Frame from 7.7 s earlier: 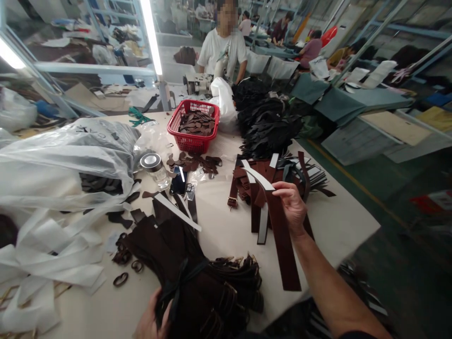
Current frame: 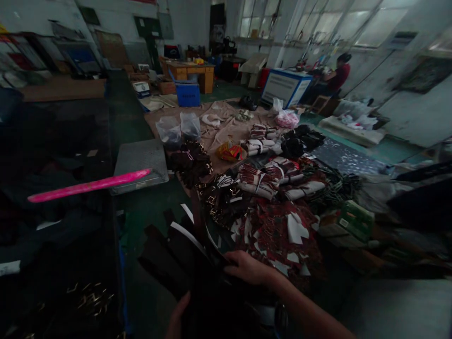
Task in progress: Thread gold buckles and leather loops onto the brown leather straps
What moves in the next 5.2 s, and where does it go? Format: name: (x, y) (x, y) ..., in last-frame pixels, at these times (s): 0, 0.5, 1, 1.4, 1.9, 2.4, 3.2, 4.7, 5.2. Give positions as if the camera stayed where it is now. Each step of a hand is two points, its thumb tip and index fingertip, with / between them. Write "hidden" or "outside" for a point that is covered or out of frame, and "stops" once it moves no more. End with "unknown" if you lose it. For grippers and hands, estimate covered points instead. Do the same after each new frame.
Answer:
dark brown strap bundle with black tie: (201, 282) (221, 235) (225, 189) (222, 192) (222, 192) (222, 192) hidden hidden hidden
brown strap with gold buckle: (201, 226) (305, 181) (278, 193) (228, 196) (189, 228) (95, 335) outside outside outside
left hand: (194, 290)/(202, 286) (204, 213)/(211, 213) (221, 186)/(224, 188) (217, 202)/(228, 203) (180, 226)/(182, 224) outside/(91, 335) outside outside outside
right hand: (224, 270)/(223, 270) (294, 181)/(293, 186) (272, 203)/(273, 210) (234, 207)/(232, 214) (198, 233)/(201, 245) (132, 320)/(143, 319) unknown

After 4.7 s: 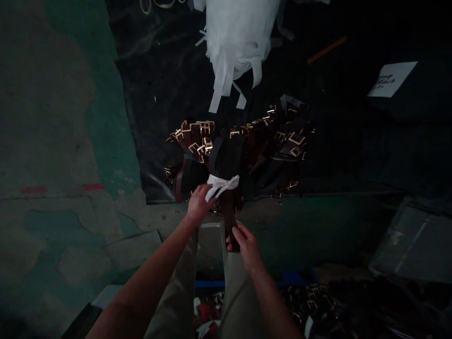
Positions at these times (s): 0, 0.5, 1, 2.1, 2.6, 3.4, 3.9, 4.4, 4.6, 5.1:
brown strap with gold buckle: (230, 221) (228, 234) (214, 197) (230, 206) (239, 208) (269, 194) (245, 170) (229, 177) (226, 177) (223, 181)
left hand: (215, 201)/(214, 187) (200, 188)/(198, 183) (191, 166)/(190, 156) (192, 166)/(191, 158) (191, 167)/(192, 165) (216, 185)/(214, 185) (220, 177)/(222, 182) (217, 181)/(218, 189) (217, 183)/(218, 187) (219, 186)/(217, 182)
right hand: (233, 227)/(230, 230) (232, 232)/(230, 241) (213, 197)/(214, 205) (233, 202)/(229, 210) (242, 208)/(236, 217) (273, 195)/(273, 197) (249, 171)/(248, 170) (232, 172)/(234, 176) (230, 172)/(233, 175) (223, 175)/(225, 178)

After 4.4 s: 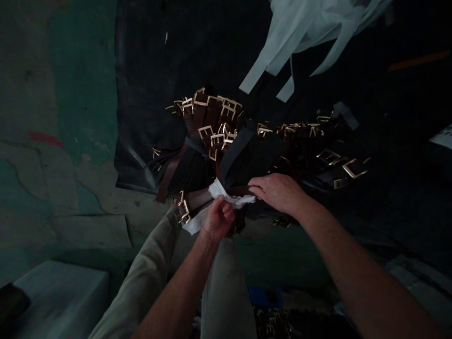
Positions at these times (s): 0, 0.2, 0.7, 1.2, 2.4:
brown strap with gold buckle: (244, 191) (240, 189) (232, 194) (250, 190) (227, 191)
left hand: (226, 194)/(222, 204) (226, 198)/(225, 202) (225, 199)/(222, 190) (220, 201)/(215, 204) (203, 228)/(200, 229)
right hand: (251, 187)/(251, 192) (249, 185)/(249, 189) (236, 186)/(236, 190) (279, 182)/(272, 177) (242, 174)/(242, 172)

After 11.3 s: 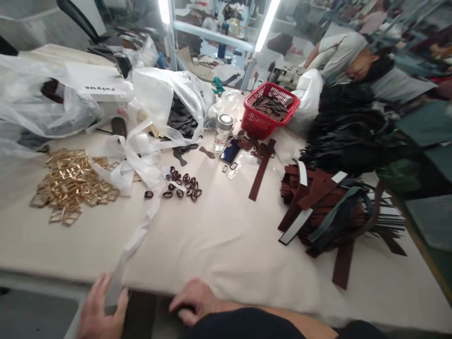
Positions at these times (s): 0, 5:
reddish-brown strap bundle with dark tie: (333, 209) (364, 233)
right hand: (175, 314)/(172, 308) (357, 234)/(351, 225)

